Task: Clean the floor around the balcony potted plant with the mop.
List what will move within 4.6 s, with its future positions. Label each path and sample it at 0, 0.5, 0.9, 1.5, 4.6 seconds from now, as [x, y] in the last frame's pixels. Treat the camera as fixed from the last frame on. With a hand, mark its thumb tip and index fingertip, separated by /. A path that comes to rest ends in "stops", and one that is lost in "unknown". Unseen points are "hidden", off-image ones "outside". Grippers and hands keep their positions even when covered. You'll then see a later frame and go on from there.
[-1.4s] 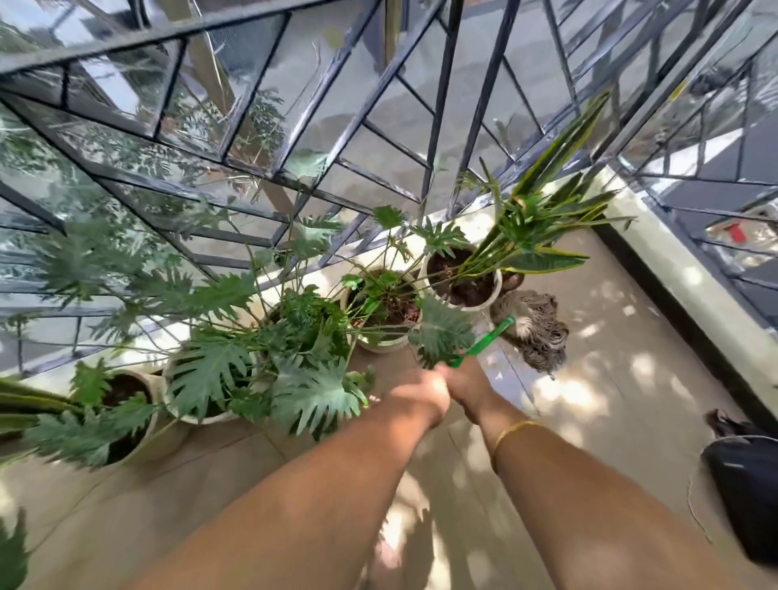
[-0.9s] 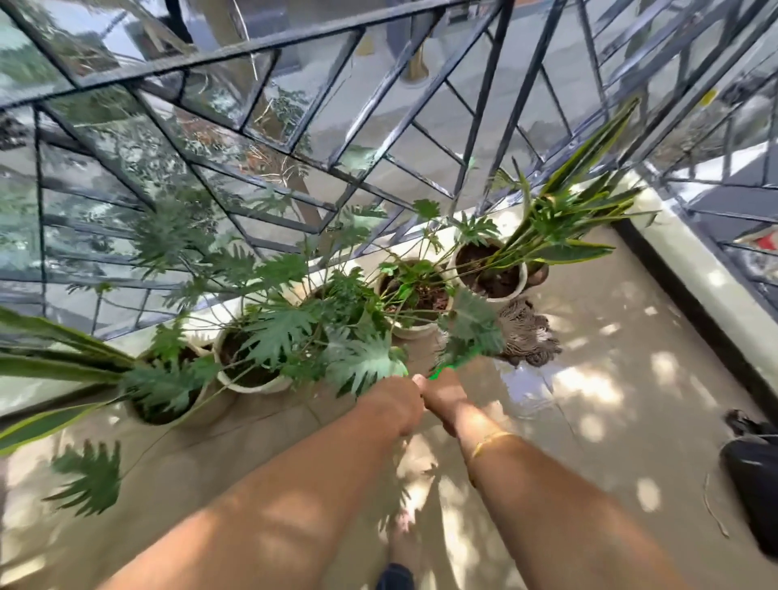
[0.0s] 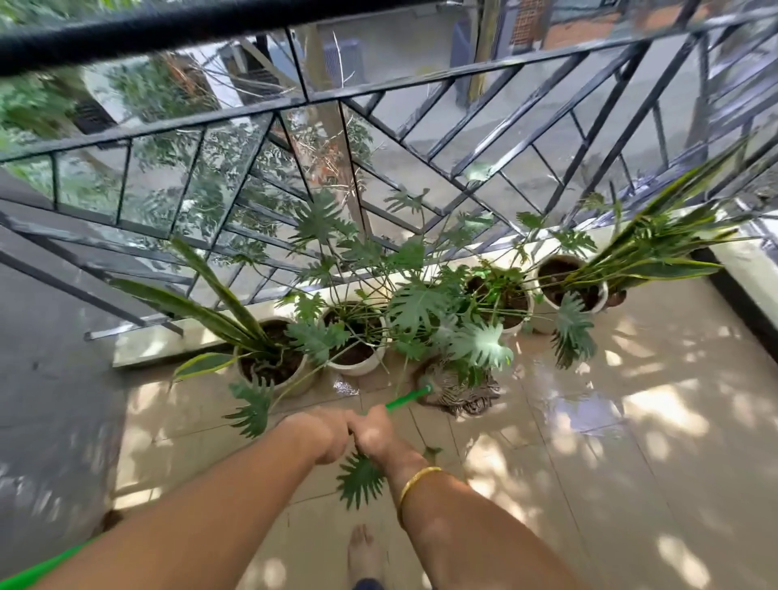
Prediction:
green-handled string mop: [391, 405] [448, 420] [417, 445] [234, 460] [41, 514]
left hand: [334, 430]/[343, 423] [396, 454]/[399, 441] [357, 482]/[366, 474] [155, 493]/[171, 487] outside/[2, 537]
right hand: [339, 415]/[362, 423] [399, 434]/[413, 445] [370, 451]/[385, 465] [202, 475]/[211, 477] [11, 512]/[40, 514]

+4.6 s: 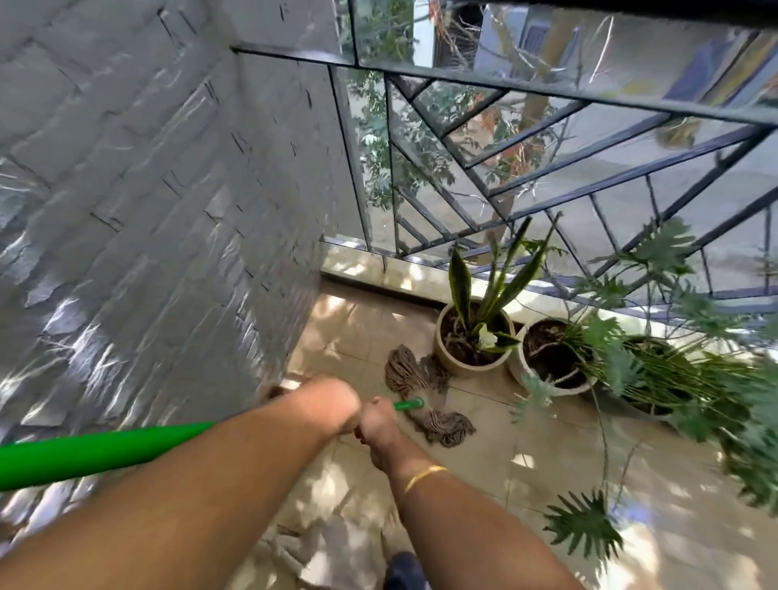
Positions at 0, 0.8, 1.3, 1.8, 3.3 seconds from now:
green-handled string mop: [371, 412] [473, 470] [349, 397] [149, 243] [159, 341]
left hand: [338, 421]/[341, 415] [453, 471]/[440, 471] [340, 398]/[338, 385] [112, 213]/[112, 202] [144, 344]/[157, 330]
right hand: [346, 396]/[357, 407] [460, 453]/[465, 472] [354, 417]/[364, 413] [185, 310]/[234, 309] [181, 361]/[198, 353]

